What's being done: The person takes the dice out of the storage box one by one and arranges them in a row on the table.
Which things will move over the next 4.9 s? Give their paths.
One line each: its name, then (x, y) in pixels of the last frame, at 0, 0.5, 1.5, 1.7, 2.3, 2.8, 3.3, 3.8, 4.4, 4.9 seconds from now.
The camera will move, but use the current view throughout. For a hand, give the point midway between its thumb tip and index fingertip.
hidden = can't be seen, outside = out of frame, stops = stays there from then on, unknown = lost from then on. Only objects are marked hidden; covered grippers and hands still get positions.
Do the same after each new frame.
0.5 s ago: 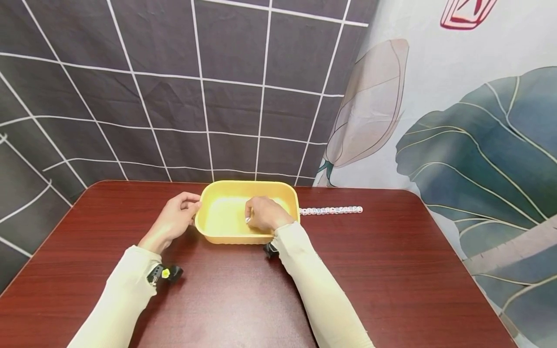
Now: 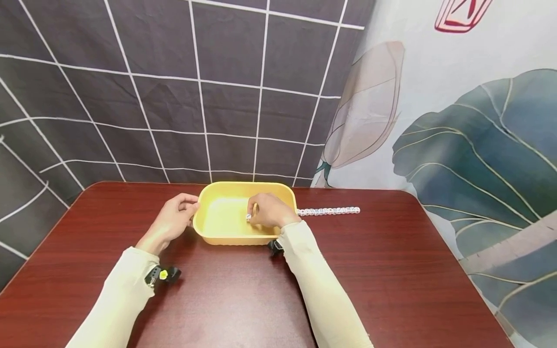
small white die: (248, 217) (255, 213) (276, 203) (279, 201) (298, 196) (311, 193) (326, 192) (338, 194) (352, 197) (361, 201)
right hand: (254, 221) (260, 216) (281, 205) (285, 205) (303, 199) (317, 197) (332, 196) (345, 197) (358, 200) (367, 204)

